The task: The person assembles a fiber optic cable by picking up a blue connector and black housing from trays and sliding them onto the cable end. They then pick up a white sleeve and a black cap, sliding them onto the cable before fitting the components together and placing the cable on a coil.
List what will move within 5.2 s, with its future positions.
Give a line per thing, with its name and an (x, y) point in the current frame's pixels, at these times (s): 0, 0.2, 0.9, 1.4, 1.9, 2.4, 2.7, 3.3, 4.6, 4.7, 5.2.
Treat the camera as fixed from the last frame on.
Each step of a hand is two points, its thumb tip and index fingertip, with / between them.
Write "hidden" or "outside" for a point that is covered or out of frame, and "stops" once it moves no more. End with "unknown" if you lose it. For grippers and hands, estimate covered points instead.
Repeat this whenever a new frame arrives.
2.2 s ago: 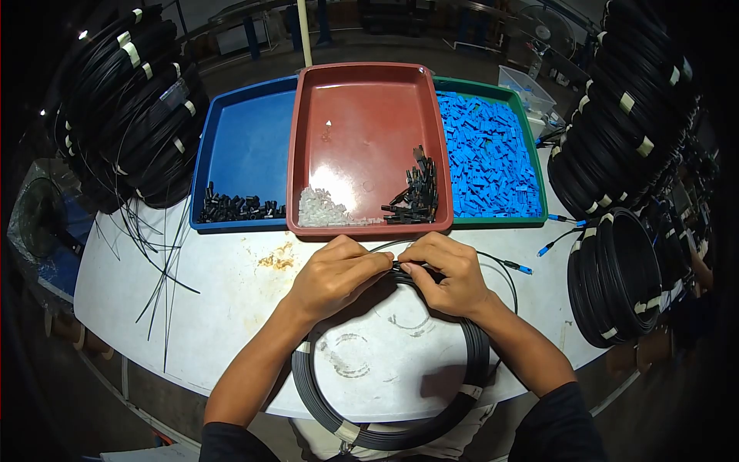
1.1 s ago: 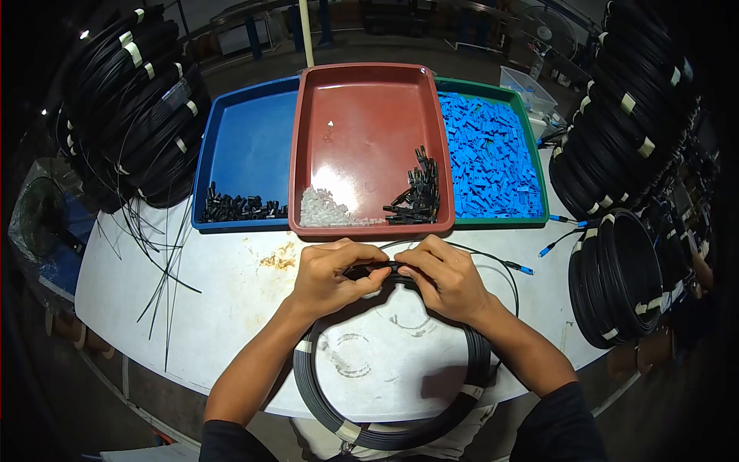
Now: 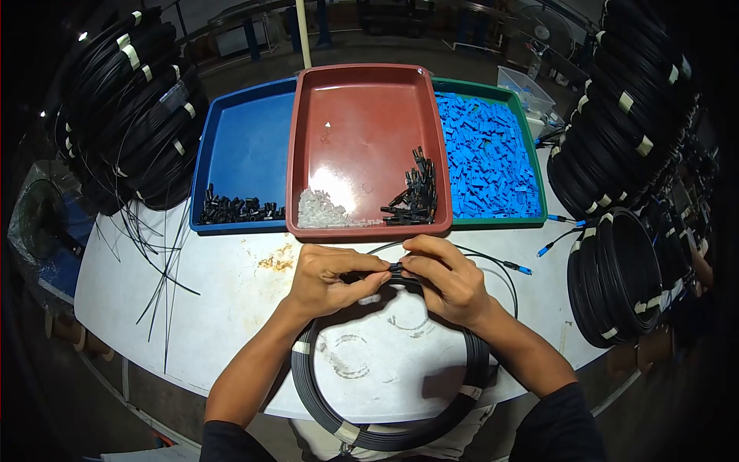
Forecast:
left hand: (383, 277)/(385, 264) (384, 274)/(385, 261) (383, 268)/(381, 265) (386, 275)/(388, 260) (382, 276)/(390, 271) (377, 270)/(388, 267) (381, 272)/(387, 266) (387, 273)/(387, 257) (393, 267)/(393, 250) (387, 277)/(391, 264) (388, 282)/(392, 275)

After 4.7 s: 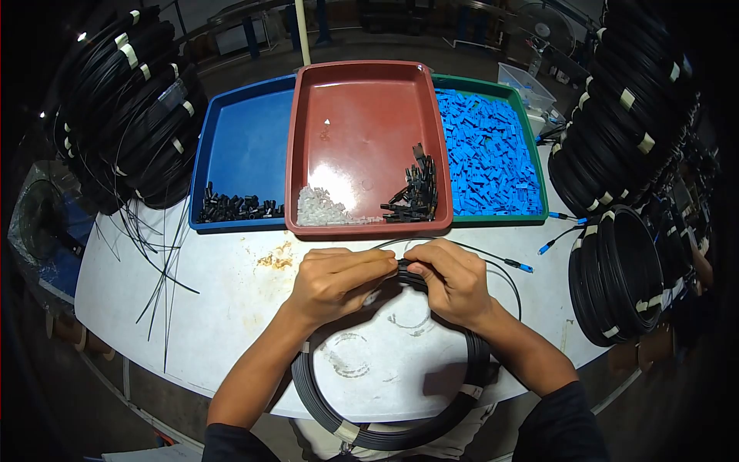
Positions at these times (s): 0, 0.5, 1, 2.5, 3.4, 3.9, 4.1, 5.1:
left hand: (387, 275)/(391, 262) (387, 280)/(392, 273) (390, 283)/(397, 272) (396, 271)/(396, 267) (390, 281)/(389, 274) (392, 290)/(395, 283) (391, 277)/(391, 267) (376, 257)/(348, 255)
right hand: (413, 264)/(413, 255) (412, 275)/(411, 263) (412, 269)/(403, 260) (418, 274)/(411, 271) (409, 273)/(411, 267) (411, 280)/(411, 274) (408, 274)/(410, 265) (424, 270)/(394, 257)

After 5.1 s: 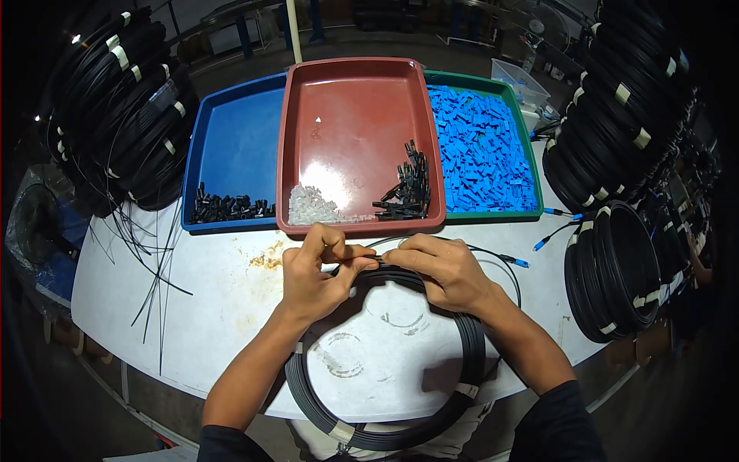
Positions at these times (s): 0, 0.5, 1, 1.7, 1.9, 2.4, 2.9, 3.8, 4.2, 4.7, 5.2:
coiled black fiber optic cable: (296, 367) (296, 369) (295, 365) (292, 351) (290, 350) (290, 348) (290, 348) (296, 367) stops
black connector body: (379, 259) (378, 268) (376, 262) (378, 266) (378, 266) (378, 265) (378, 266) (391, 245) (396, 241) (393, 242) (390, 249)
small translucent white cap: hidden hidden hidden hidden hidden hidden hidden (375, 218) (381, 240) (384, 243) (381, 247)
left hand: (367, 256)/(339, 254) (362, 264)/(366, 268) (295, 186)/(296, 176) (334, 199)/(346, 195) (339, 206)/(350, 202) (341, 211)/(348, 209) (351, 213)/(351, 210) (371, 225)/(372, 218) (377, 246)/(376, 234) (377, 253)/(378, 242) (377, 259)/(380, 246)
right hand: (417, 268)/(385, 255) (410, 272)/(380, 266) (411, 271)/(389, 260) (418, 274)/(391, 262) (417, 275)/(388, 262) (412, 273)/(388, 261) (412, 273)/(387, 262) (422, 254)/(406, 243) (426, 248)/(411, 238) (426, 252)/(408, 241) (421, 258)/(404, 247)

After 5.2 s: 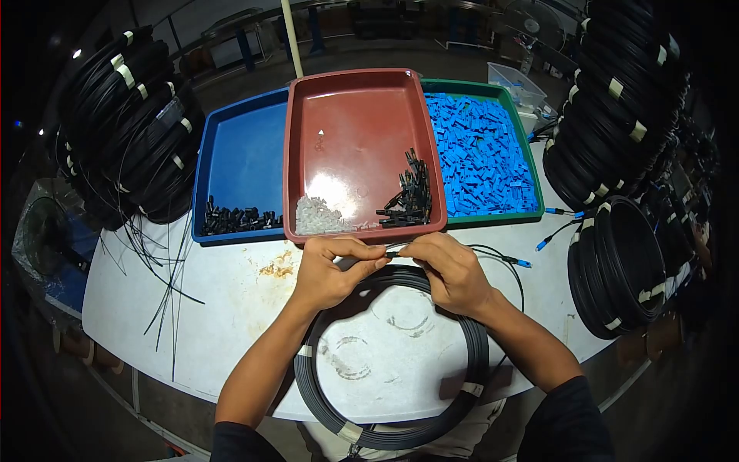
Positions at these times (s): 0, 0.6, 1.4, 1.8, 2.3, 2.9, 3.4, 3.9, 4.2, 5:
coiled black fiber optic cable: (304, 370) (304, 369) (305, 368) (305, 369) (306, 371) (314, 365) (334, 316) (355, 280) (361, 276) (365, 271)
black connector body: (393, 254) (395, 265) (393, 270) (396, 264) (400, 256) (398, 256) (433, 213) (445, 207) (439, 207) (433, 210)
small translucent white cap: (385, 253) (384, 266) hidden hidden (389, 256) (384, 254) (422, 209) (436, 202) (430, 202) (424, 207)
left hand: (381, 264)/(383, 252) (387, 276)/(384, 260) (383, 274)/(385, 267) (383, 266)/(382, 260) (387, 262)/(385, 250) (392, 200)/(394, 192) (457, 153)/(461, 142) (467, 157)/(480, 152) (463, 156)/(473, 153) (478, 165)/(488, 162)
right hand: (423, 261)/(405, 251) (422, 262)/(409, 254) (423, 269)/(410, 265) (423, 267)/(410, 260) (415, 262)/(413, 255) (414, 262)/(411, 254) (446, 225)/(443, 217) (462, 222)/(456, 208) (458, 224)/(452, 209) (453, 228)/(449, 213)

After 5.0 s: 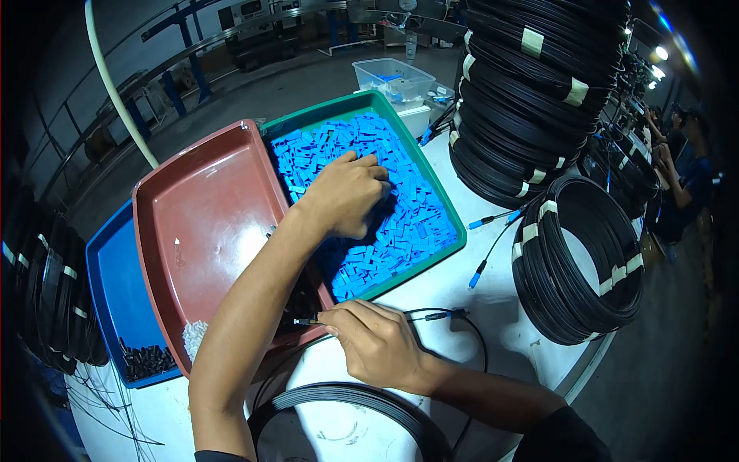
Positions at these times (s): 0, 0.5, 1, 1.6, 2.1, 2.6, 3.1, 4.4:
coiled black fiber optic cable: (254, 430) (248, 443) outside stops
black connector body: (308, 321) (308, 323) (288, 363) (276, 413) (278, 411) (278, 411) (280, 412) (283, 408)
small translucent white cap: (296, 321) (295, 324) (276, 365) hidden hidden hidden hidden hidden
blue connector housing: hidden hidden (238, 334) (254, 410) (269, 414) hidden hidden hidden
left hand: (361, 214)/(373, 204) (365, 199)/(373, 183) (255, 346)/(241, 332) (276, 420)/(261, 404) (269, 419)/(264, 417) (272, 420)/(266, 416) stops
right hand: (343, 331)/(328, 319) (342, 332)/(328, 322) (317, 366)/(308, 358) (305, 410)/(286, 411) (315, 413)/(282, 414) (313, 416)/(278, 414) (312, 419)/(279, 416) (317, 417)/(289, 414)

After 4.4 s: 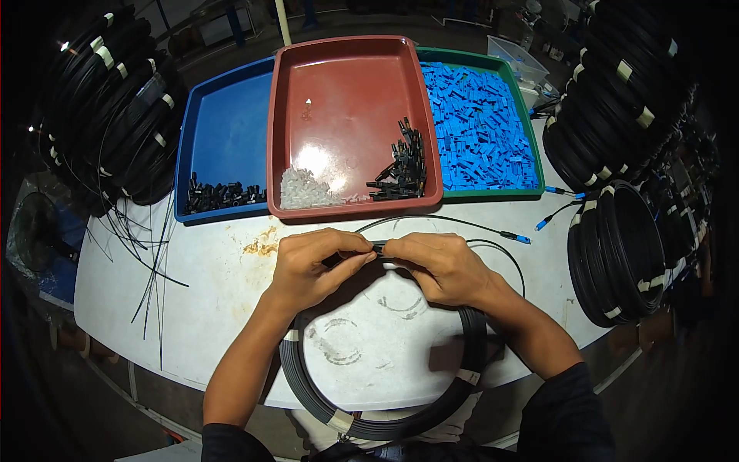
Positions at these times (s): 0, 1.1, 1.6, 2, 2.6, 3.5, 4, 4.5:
black connector body: (379, 246) (388, 236) (387, 236) (387, 235) (385, 245) (393, 253) stops
blue connector housing: hidden (342, 239) (354, 241) (359, 233) (366, 247) (372, 257) stops
left hand: (369, 256)/(367, 244) (359, 253)/(334, 236) (356, 247)/(352, 231) (355, 246)/(352, 223) (367, 258)/(353, 199) (374, 265)/(368, 233) (378, 266)/(378, 228) (379, 266)/(387, 223)
right hand: (403, 268)/(385, 251) (404, 244)/(401, 233) (404, 243)/(401, 232) (405, 244)/(402, 230) (403, 251)/(397, 239) (409, 252)/(410, 247) (415, 260)/(411, 256) (414, 261)/(408, 259)

